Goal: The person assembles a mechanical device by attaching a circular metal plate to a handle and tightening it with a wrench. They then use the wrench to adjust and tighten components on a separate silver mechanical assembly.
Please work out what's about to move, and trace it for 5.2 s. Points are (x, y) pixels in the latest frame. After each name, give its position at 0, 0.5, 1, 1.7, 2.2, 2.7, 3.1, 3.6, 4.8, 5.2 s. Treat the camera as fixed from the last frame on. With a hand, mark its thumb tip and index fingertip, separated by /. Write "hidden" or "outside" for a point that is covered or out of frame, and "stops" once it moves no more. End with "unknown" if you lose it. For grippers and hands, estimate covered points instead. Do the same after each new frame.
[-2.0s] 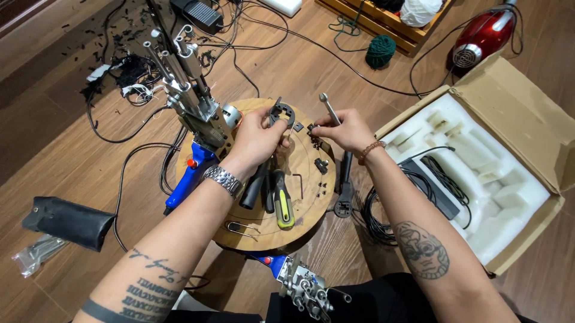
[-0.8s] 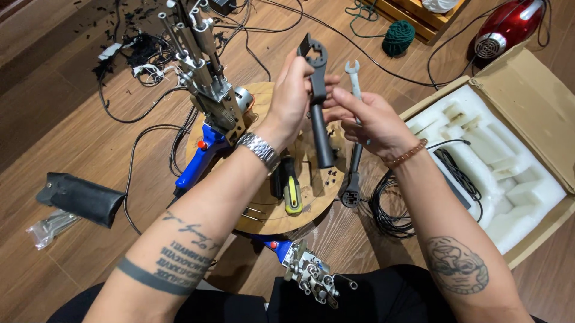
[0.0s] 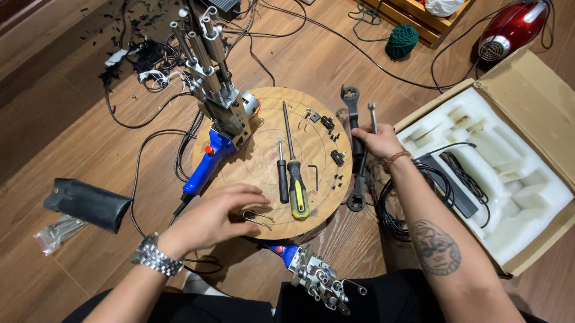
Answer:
silver open-end wrench: (374, 123) (351, 130) (368, 128) (380, 142) (369, 145) (384, 147) (379, 151) (378, 154) (347, 225) (351, 229)
tufting gun with blue handle: (310, 270) (310, 270) (310, 270) (310, 270) (310, 270) (310, 270) (310, 270) (310, 270) (314, 254) (316, 255)
U-shaped bent wire part: (258, 218) (255, 221) (265, 194) (346, 154) (340, 162) (351, 159) (348, 161) (347, 164) (339, 214) (339, 214)
left hand: (255, 230)/(270, 203) (251, 223)/(259, 218) (255, 206)/(259, 199) (336, 161)/(338, 158) (325, 165)/(329, 160) (334, 163)/(337, 161) (332, 169)/(340, 160) (318, 170)/(322, 156) (306, 300)/(319, 266) (303, 301)/(318, 267)
right hand: (349, 132)/(355, 133) (337, 138)/(344, 145) (348, 134)/(351, 140) (360, 144)/(352, 142) (346, 155)/(346, 148) (360, 153)/(357, 150) (356, 161)/(355, 156) (354, 162)/(354, 157) (345, 233)/(343, 223) (348, 239)/(349, 232)

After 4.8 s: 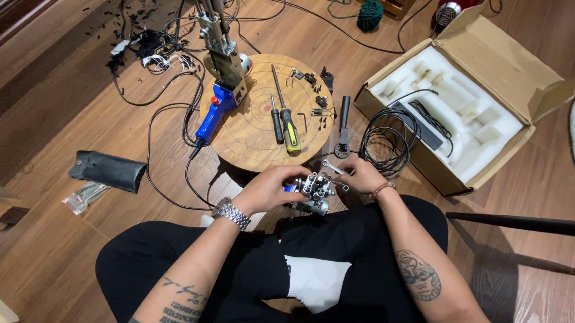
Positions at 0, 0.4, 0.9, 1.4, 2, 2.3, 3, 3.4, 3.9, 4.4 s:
silver open-end wrench: (338, 170) (342, 174) (342, 179) (343, 179) (369, 182) (360, 208) (326, 232) (324, 229) (326, 232) (326, 221)
left hand: (305, 201)/(313, 178) (302, 205)/(313, 180) (305, 204)/(311, 178) (304, 207)/(311, 180) (307, 211)/(314, 177) (319, 213)/(325, 175) (315, 206)/(324, 180) stops
right hand: (337, 176)/(335, 171) (339, 181)/(340, 178) (338, 187)/(338, 182) (339, 188)/(340, 182) (368, 192)/(364, 182) (358, 208)/(353, 195) (327, 223)/(319, 219) (323, 223)/(317, 217) (327, 214)/(317, 226) (331, 205)/(324, 231)

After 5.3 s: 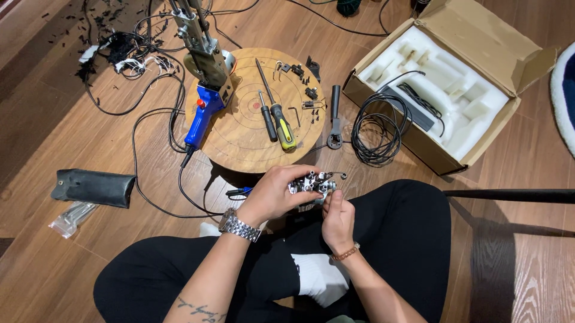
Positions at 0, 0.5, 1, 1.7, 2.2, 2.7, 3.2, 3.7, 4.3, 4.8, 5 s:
silver open-end wrench: (329, 199) (330, 195) (363, 203) (344, 189) (352, 195) (337, 227) (338, 223) (334, 220) (332, 222) (326, 210) (325, 200)
right hand: (337, 191)/(328, 219) (331, 190)/(324, 203) (348, 197)/(345, 199) (340, 191)/(337, 188) (354, 204)/(340, 203) (339, 209)/(321, 213) (338, 202)/(323, 208) (333, 202)/(319, 204) (328, 205)/(320, 204) (327, 204)/(326, 202) (329, 198)/(327, 195)

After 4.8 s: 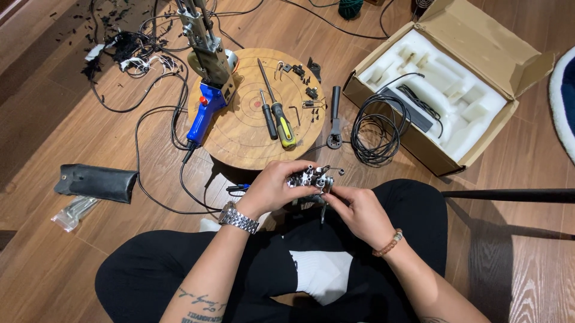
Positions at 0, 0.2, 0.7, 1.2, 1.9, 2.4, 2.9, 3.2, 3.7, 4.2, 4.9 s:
silver open-end wrench: (324, 205) (324, 195) (325, 223) (332, 220) (349, 207) (343, 214) (337, 205) (341, 214) (354, 182) stops
right hand: (325, 198)/(324, 197) (327, 193)/(325, 191) (323, 211)/(322, 221) (326, 199)/(323, 213) (337, 186)/(337, 203) (334, 191)/(332, 204) (331, 198)/(328, 206) (331, 217)/(337, 228) (337, 184)/(348, 195) (332, 183)/(335, 186) (334, 181)/(337, 184)

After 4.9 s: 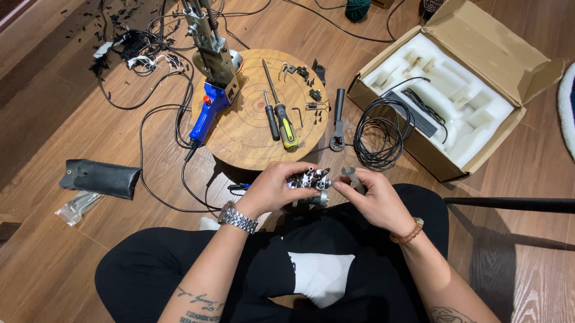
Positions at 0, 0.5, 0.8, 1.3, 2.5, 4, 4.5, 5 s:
silver open-end wrench: (357, 182) (359, 180) (358, 180) (357, 180) (358, 180) (356, 181) (369, 164) (303, 126)
yellow and black screwdriver: (279, 107) (279, 107) (279, 107) (279, 107) (272, 96) stops
small black-handled driver: (270, 117) (270, 117) (270, 117) (270, 117) (260, 99) (261, 110) stops
left hand: (316, 196)/(320, 169) (316, 197)/(321, 169) (316, 197)/(321, 169) (299, 147)/(290, 131) (289, 139)/(293, 119) (324, 209)/(325, 166) (320, 200)/(322, 167) (305, 202)/(305, 165)
right hand: (334, 184)/(337, 187) (336, 189)/(335, 183) (333, 192)/(335, 182) (334, 180)/(334, 187) (332, 187)/(332, 181) (334, 181)/(330, 187) (340, 174)/(342, 163) (292, 145)/(293, 138)

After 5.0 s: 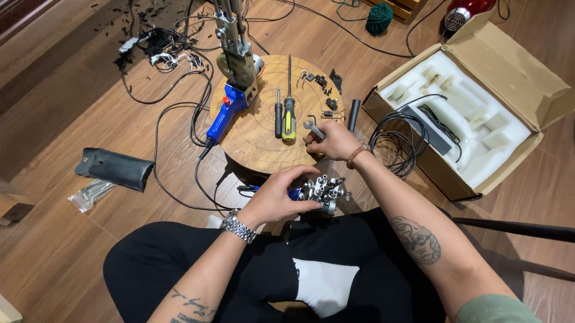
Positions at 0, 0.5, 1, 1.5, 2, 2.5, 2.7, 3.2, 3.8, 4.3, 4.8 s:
silver open-end wrench: (318, 133) (356, 149) (370, 188) (373, 190) (371, 192) (368, 193) (367, 193) (364, 193) (383, 197) (382, 194) (386, 192)
left hand: (317, 208)/(319, 172) (323, 209)/(326, 171) (333, 208)/(338, 178) (330, 206)/(337, 178) (332, 206)/(337, 180) (331, 204)/(336, 177) (331, 204)/(337, 177) (331, 205)/(337, 179) (331, 208)/(337, 176) (331, 207)/(334, 174) (326, 207)/(330, 175)
right hand: (306, 151)/(307, 145) (334, 159)/(337, 158) (348, 200)/(343, 191) (345, 204)/(345, 184) (349, 201)/(349, 188) (348, 202)/(347, 190) (346, 201)/(345, 190) (342, 201)/(342, 188) (359, 205)/(353, 191) (356, 201)/(354, 188) (358, 203)/(358, 189)

